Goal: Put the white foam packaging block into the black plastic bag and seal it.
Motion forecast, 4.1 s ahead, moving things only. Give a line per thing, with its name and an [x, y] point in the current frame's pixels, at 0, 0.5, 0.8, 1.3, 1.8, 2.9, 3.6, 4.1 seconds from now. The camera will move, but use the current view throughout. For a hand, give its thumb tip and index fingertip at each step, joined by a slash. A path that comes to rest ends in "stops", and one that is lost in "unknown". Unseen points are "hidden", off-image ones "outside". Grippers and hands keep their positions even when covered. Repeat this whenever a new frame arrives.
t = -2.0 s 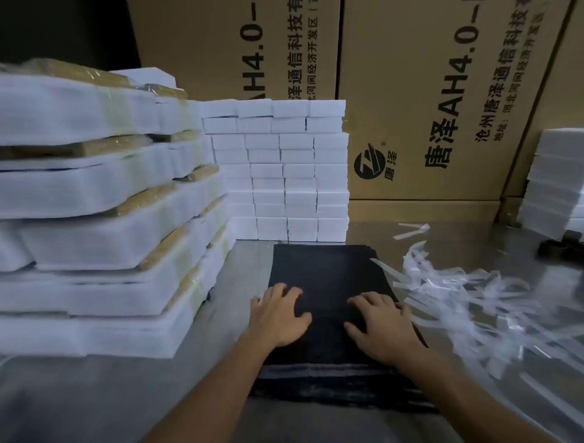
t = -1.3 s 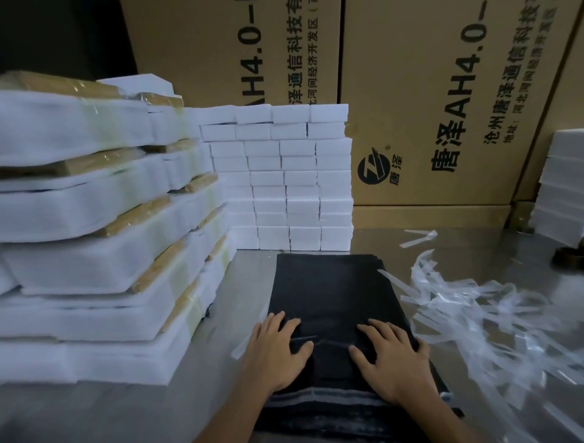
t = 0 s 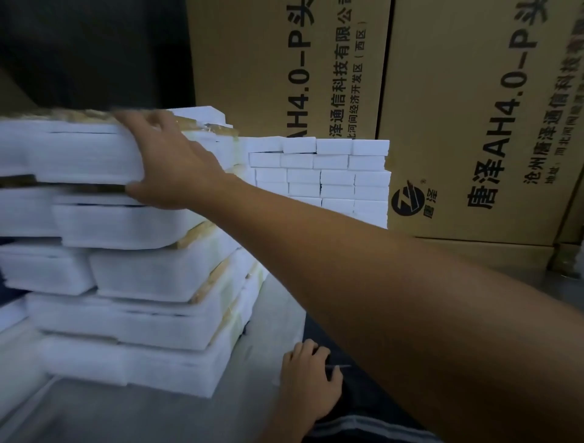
white foam block with taped wooden frame: [114, 149] [130, 147] [210, 150] [391, 309] [372, 334] [344, 329] [412, 361] [399, 434]
black plastic mailing bag: [360, 370] [360, 370] [360, 370] [373, 364] [365, 354] [340, 345] [318, 340] [341, 327]
left hand: [333, 358]/[327, 343] [329, 344]/[326, 329] [337, 359]/[331, 349] [336, 354]/[307, 336] [310, 337]/[311, 333] [295, 346]/[296, 338] [309, 350]/[320, 351] [327, 344]/[339, 309]
right hand: [126, 190]/[120, 115] [166, 175]/[165, 120] [254, 194]/[257, 133] [417, 357]/[424, 305] [406, 387]/[400, 342] [359, 312]/[350, 318] [454, 345]/[427, 345] [448, 403]/[418, 407]

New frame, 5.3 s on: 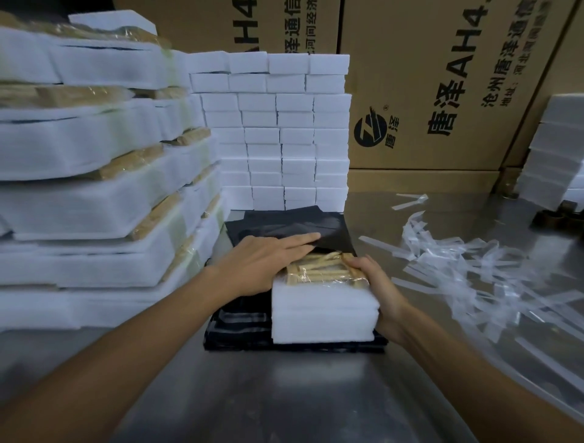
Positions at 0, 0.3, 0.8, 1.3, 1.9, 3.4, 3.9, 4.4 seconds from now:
white foam block with taped wooden frame: [324, 292] [319, 294] [319, 296] [316, 289] [310, 264] [313, 261] [317, 257] [318, 256]
black plastic mailing bag: [292, 239] [288, 242] [292, 247] [298, 248] [314, 237] stops
left hand: [281, 267]/[317, 242] [263, 270]/[262, 265] [294, 355]/[273, 292] [296, 331]/[265, 294] [284, 297]/[271, 264] [297, 301]/[269, 257] [303, 275]/[264, 277] [295, 262]/[260, 244]
right hand: [340, 262]/[353, 257] [349, 263]/[337, 279] [352, 266]/[354, 269] [346, 309]/[338, 282] [331, 298]/[345, 281] [323, 298]/[344, 261] [333, 273]/[365, 270] [347, 268]/[371, 247]

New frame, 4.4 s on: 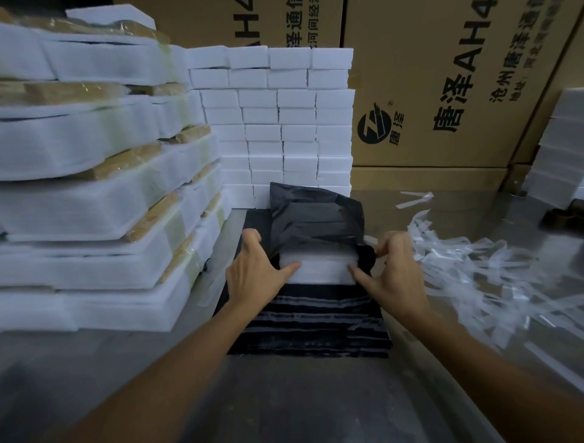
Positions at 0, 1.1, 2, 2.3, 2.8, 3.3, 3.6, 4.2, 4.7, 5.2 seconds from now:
black plastic mailing bag: [317, 233] [305, 244] [319, 239] [314, 239] [305, 236] [302, 241] [304, 247] [306, 261] stops
left hand: [296, 263]/[260, 245] [283, 290]/[272, 296] [313, 261]/[307, 221] [301, 263]/[275, 222] [268, 265]/[277, 261] [274, 263]/[274, 255] [271, 271]/[272, 262] [251, 304]/[251, 309] [300, 289]/[271, 255] [297, 286]/[274, 263]
right hand: [349, 269]/[375, 248] [317, 263]/[337, 217] [336, 278]/[336, 249] [333, 277]/[343, 244] [309, 261]/[349, 220] [345, 263]/[345, 229] [342, 278]/[344, 233] [374, 308]/[363, 304] [324, 288]/[343, 256] [326, 292]/[341, 268]

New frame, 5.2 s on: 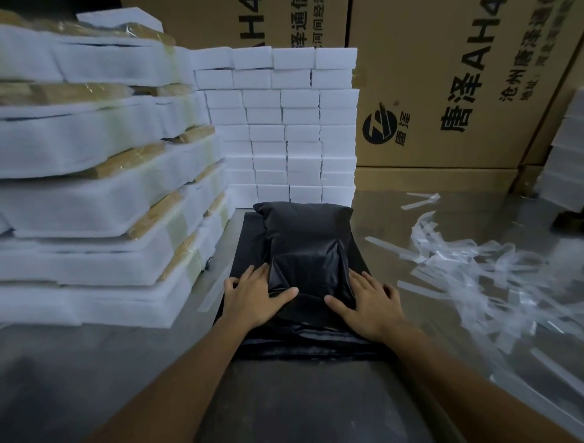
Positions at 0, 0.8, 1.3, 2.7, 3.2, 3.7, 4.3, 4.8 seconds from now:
translucent adhesive backing strip: hidden [306, 342] [306, 342] [306, 342] [313, 328] [316, 337] [331, 305] [325, 284]
left hand: [297, 286]/[275, 262] [308, 214]/[300, 204] [300, 213]/[289, 210] [312, 254]/[274, 227] [281, 277]/[265, 265] [250, 281]/[266, 282] [252, 291]/[255, 295] [264, 252]/[249, 276]
right hand: [326, 293]/[343, 268] [301, 207]/[310, 203] [314, 212]/[325, 210] [322, 239]/[339, 230] [337, 276]/[357, 269] [368, 291]/[350, 278] [369, 287]/[367, 281] [363, 260]/[372, 283]

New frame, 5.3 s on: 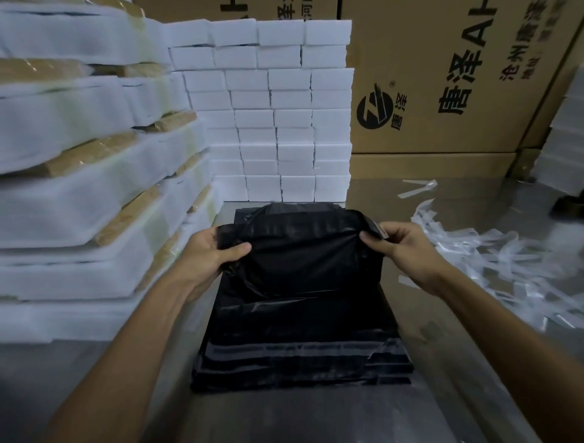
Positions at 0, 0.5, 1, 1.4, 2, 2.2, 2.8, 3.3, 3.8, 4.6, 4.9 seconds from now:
translucent adhesive backing strip: [317, 263] [309, 238] [302, 242] [305, 242] [315, 264] [313, 265] [314, 255] [307, 257] [285, 226] [411, 244] [431, 242]
left hand: [250, 250]/[249, 233] [236, 245]/[241, 247] [236, 242]/[231, 252] [224, 249]/[227, 255] [224, 260]/[233, 245] [218, 253]/[229, 246] [212, 252]/[222, 247] [215, 253]/[221, 255] stops
right hand: [361, 237]/[360, 246] [377, 237]/[370, 239] [358, 221]/[369, 241] [361, 242]/[367, 224] [209, 253]/[209, 243] [214, 242]/[214, 240] [207, 256]/[214, 241] [221, 228]/[225, 236] [295, 212]/[308, 217] [415, 237]/[409, 255] [451, 249]/[437, 237]

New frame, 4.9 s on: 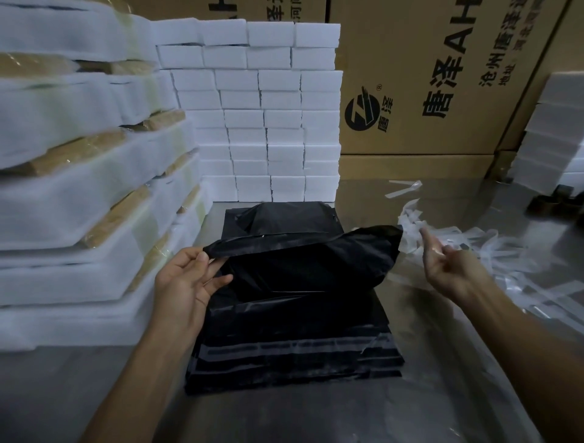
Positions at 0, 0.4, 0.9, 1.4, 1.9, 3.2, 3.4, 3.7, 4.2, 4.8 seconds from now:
left hand: [206, 254]/[210, 257] [205, 251]/[210, 254] [270, 290]/[261, 248] [240, 232]/[247, 247] [231, 219]/[236, 222] [255, 235]/[246, 253] [256, 232]/[242, 247] [243, 213]/[223, 206] [295, 219]/[295, 204] [288, 215]/[265, 207]
right hand: [436, 246]/[423, 235] [392, 293]/[370, 256] [352, 271]/[353, 255] [355, 222]/[353, 235] [356, 211]/[355, 225] [345, 241]/[346, 237] [347, 244]/[346, 238] [366, 219]/[361, 213] [300, 224]/[304, 206] [309, 214]/[325, 205]

